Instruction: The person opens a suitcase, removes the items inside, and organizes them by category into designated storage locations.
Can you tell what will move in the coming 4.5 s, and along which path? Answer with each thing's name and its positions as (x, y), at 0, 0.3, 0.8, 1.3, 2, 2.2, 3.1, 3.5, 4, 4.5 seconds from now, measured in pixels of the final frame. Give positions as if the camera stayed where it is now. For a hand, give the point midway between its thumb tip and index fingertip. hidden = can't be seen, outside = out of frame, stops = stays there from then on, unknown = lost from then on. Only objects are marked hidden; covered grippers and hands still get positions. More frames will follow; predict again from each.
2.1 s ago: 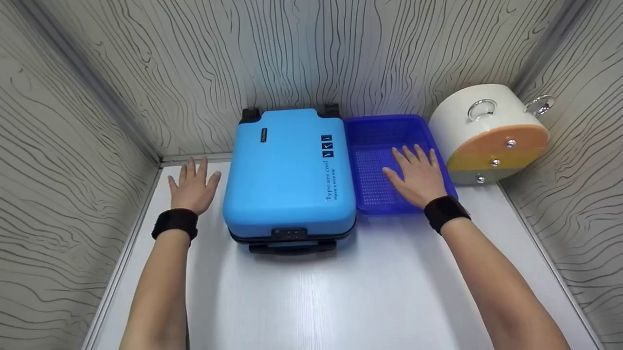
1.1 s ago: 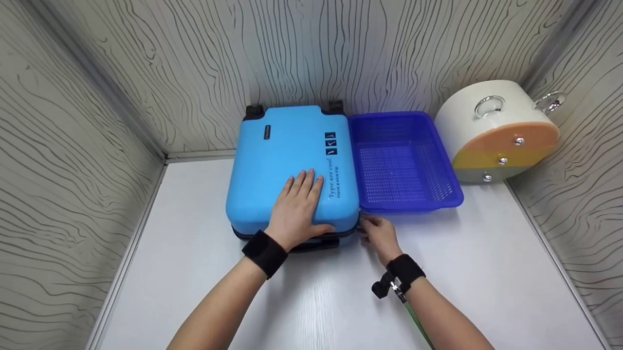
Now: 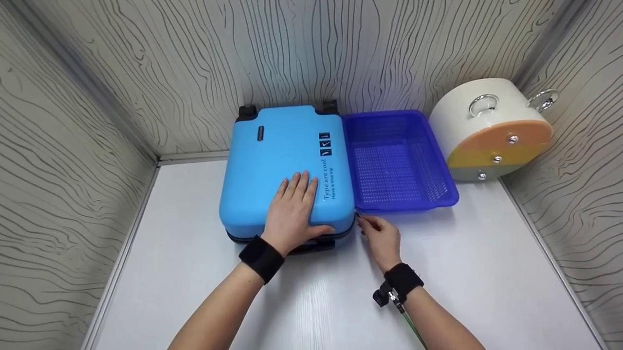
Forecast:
right hand: (366, 226) (370, 230) (370, 240) (363, 250) (336, 259) (336, 258) (334, 260) (321, 261) (303, 261) (282, 261)

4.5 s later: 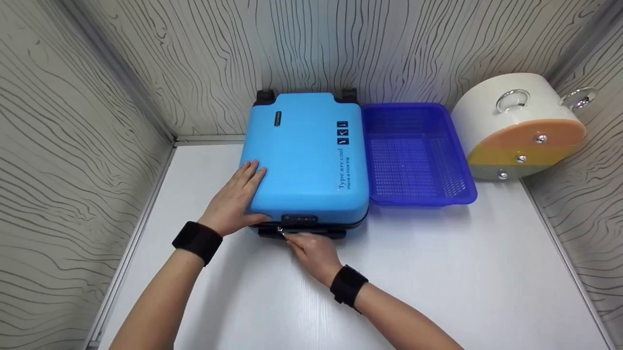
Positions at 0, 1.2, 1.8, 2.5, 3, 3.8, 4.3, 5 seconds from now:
right hand: (293, 247) (320, 205) unknown

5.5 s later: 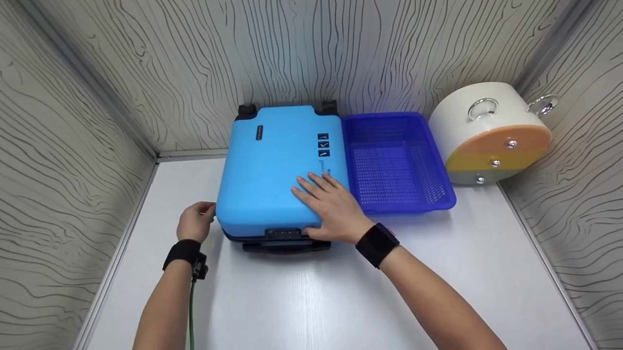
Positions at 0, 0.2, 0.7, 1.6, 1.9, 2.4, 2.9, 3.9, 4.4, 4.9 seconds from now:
blue hard-shell suitcase: (285, 172) (284, 173) (284, 173) (286, 173) (285, 173) (285, 176) (280, 179) (263, 191) (255, 187) (262, 176)
left hand: (225, 214) (225, 210) (226, 208) (259, 201) (262, 208) (259, 218) (258, 227) (260, 252) (269, 248) (300, 228)
right hand: (305, 217) (305, 217) (305, 217) (306, 217) (308, 217) (316, 220) (318, 224) (319, 214) (324, 191) (341, 190)

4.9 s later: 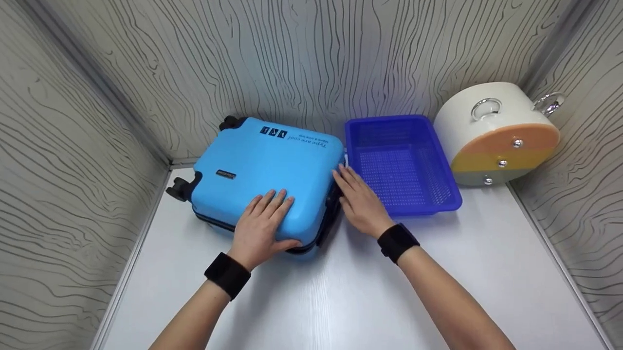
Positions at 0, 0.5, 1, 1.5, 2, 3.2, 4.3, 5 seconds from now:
blue hard-shell suitcase: (267, 180) (270, 172) (274, 169) (275, 169) (279, 167) stops
left hand: (304, 229) (325, 204) (325, 203) (250, 202) (251, 198) (323, 232) (305, 230) (284, 233)
right hand: (345, 192) (332, 205) (330, 196) (328, 199) (335, 194) (323, 191) (322, 191) unknown

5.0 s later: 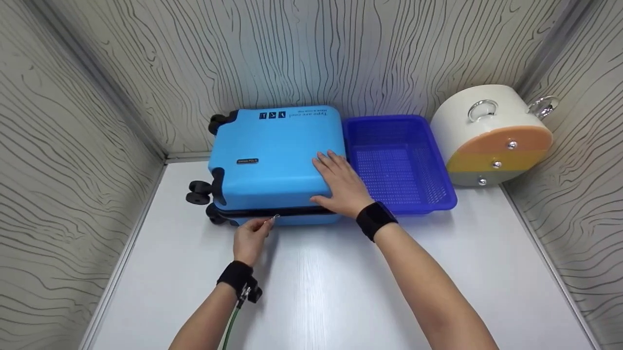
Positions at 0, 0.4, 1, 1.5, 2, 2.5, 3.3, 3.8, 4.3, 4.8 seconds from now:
left hand: (280, 228) (270, 230) (246, 231) (227, 228) (217, 221) (214, 216) (195, 207) (209, 169) (262, 190) (261, 198)

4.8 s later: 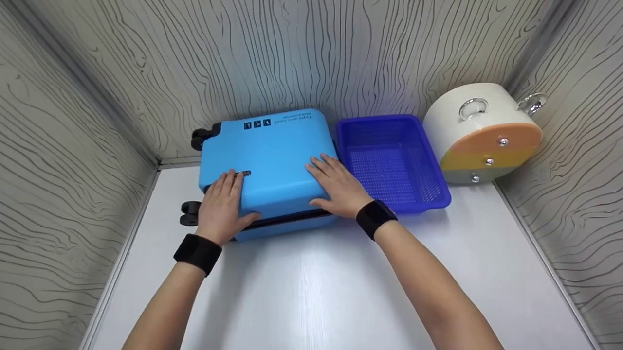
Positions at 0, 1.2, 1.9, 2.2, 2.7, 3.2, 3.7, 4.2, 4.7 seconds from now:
left hand: (257, 202) (250, 208) (232, 210) (233, 211) (246, 216) (275, 210) (292, 204) (301, 200) (327, 245)
right hand: (315, 192) (328, 170) (326, 180) (300, 210) (302, 201) (320, 181) (317, 186) (308, 193) (306, 192)

